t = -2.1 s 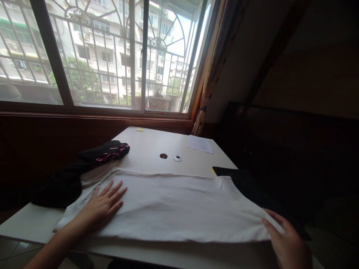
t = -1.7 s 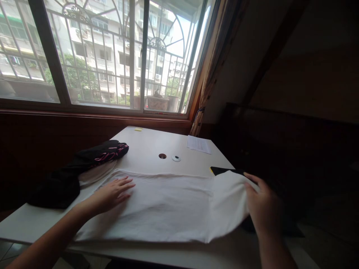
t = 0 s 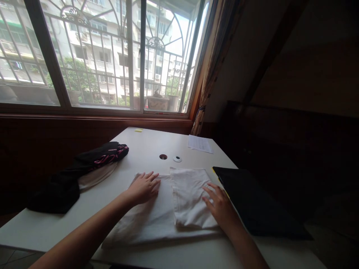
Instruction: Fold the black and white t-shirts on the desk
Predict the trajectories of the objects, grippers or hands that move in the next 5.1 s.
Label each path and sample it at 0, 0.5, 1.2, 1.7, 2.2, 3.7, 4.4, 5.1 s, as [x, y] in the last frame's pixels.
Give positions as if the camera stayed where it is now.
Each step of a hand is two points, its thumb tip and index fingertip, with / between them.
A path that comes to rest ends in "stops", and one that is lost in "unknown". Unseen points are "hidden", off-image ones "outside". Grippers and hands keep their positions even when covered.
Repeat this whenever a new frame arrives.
white t-shirt: [171, 206] [177, 205] [177, 202] [175, 202] [164, 196] [155, 202] [152, 209] [153, 209]
left hand: [158, 192]/[162, 183] [172, 171]/[171, 166] [173, 168]/[172, 167] [173, 156]/[171, 153] [146, 154]/[145, 149] [128, 172]/[129, 170] [129, 175]/[132, 172] [128, 174]/[131, 172]
right hand: [205, 198]/[202, 189] [195, 217]/[191, 199] [186, 227]/[185, 220] [197, 211]/[194, 208] [162, 221]/[157, 219] [142, 233]/[136, 222] [170, 223]/[166, 201] unknown

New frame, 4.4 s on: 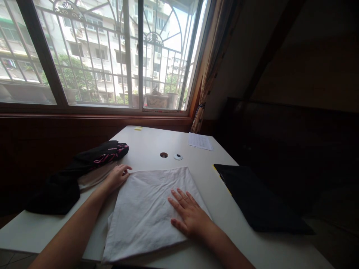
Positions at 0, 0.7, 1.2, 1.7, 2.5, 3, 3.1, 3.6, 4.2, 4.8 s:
white t-shirt: [154, 208] [155, 208] [155, 208] [157, 208] [163, 209] [161, 208] stops
left hand: [130, 174]/[132, 171] [129, 173]/[132, 171] [129, 173]/[131, 171] [129, 172]/[131, 171] [172, 194]/[175, 179] [153, 183]/[155, 171] [150, 180]/[152, 169] [139, 175]/[140, 167] [132, 173]/[129, 174] [132, 173]/[130, 174]

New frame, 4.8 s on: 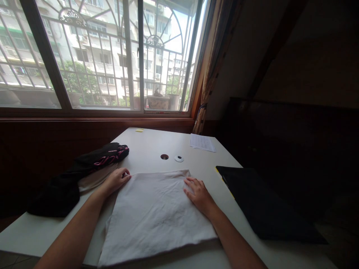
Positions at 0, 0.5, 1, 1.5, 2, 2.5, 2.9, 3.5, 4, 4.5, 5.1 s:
white t-shirt: [159, 212] [161, 211] [169, 203] [167, 204] [169, 200] [169, 199] [168, 199] [166, 197] [165, 199] [165, 201] [165, 203]
left hand: [131, 176]/[129, 176] [131, 175]/[131, 172] [135, 176]/[137, 170] [139, 177]/[140, 168] [140, 176]/[142, 169] [141, 171]/[140, 169] [143, 173]/[138, 158] [138, 165]/[134, 156] [135, 166]/[134, 159] [135, 170]/[138, 164] [154, 187]/[155, 174]
right hand: [186, 189]/[184, 181] [194, 185]/[188, 179] [200, 183]/[196, 182] [171, 204]/[169, 200] [140, 230]/[141, 231] [144, 223]/[141, 223] [142, 225]/[139, 226] [135, 219]/[130, 217] [127, 226]/[128, 226] [118, 256]/[124, 252] [172, 182]/[173, 172]

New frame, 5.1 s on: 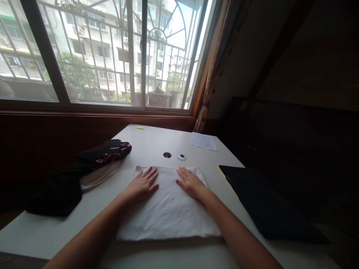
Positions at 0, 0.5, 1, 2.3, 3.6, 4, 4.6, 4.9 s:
white t-shirt: [170, 202] [172, 202] [171, 203] [176, 204] [186, 209] [186, 208] [187, 199] [192, 197]
left hand: [159, 185]/[160, 173] [158, 184]/[157, 171] [157, 184]/[157, 171] [147, 176]/[147, 168] [155, 202]/[155, 211] [155, 209]/[157, 218] [157, 182]/[161, 179] [165, 186]/[166, 179]
right hand: [177, 180]/[177, 170] [193, 177]/[195, 169] [200, 189]/[200, 178] [224, 203]/[221, 192] [212, 187]/[215, 181] [209, 190]/[212, 180] [211, 192]/[211, 180] [218, 198]/[217, 185]

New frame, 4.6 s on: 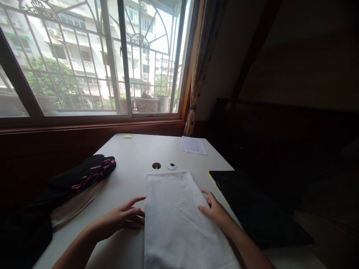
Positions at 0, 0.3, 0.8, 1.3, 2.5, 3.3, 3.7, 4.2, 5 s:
white t-shirt: [177, 219] [182, 216] [183, 214] [189, 213] [273, 205] [259, 211] [259, 214] [256, 213] [257, 209]
left hand: [141, 208]/[147, 199] [150, 210]/[153, 198] [149, 183]/[146, 176] [162, 182]/[158, 180] [216, 155]/[211, 156] [237, 198]/[230, 181] [232, 202]/[231, 192] [232, 205]/[232, 197] [186, 190]/[191, 186]
right hand: [201, 206]/[201, 191] [209, 212]/[207, 196] [212, 216]/[208, 199] unknown

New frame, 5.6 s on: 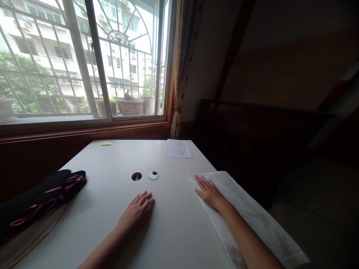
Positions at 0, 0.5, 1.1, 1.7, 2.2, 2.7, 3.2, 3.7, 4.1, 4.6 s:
right hand: [196, 190]/[194, 178] [201, 183]/[200, 177] [228, 180]/[231, 180] [190, 184]/[190, 176] [225, 186]/[224, 181] [238, 195]/[238, 191] [200, 183]/[201, 176] [193, 196]/[193, 183] [208, 203]/[206, 189] [249, 210]/[249, 205]

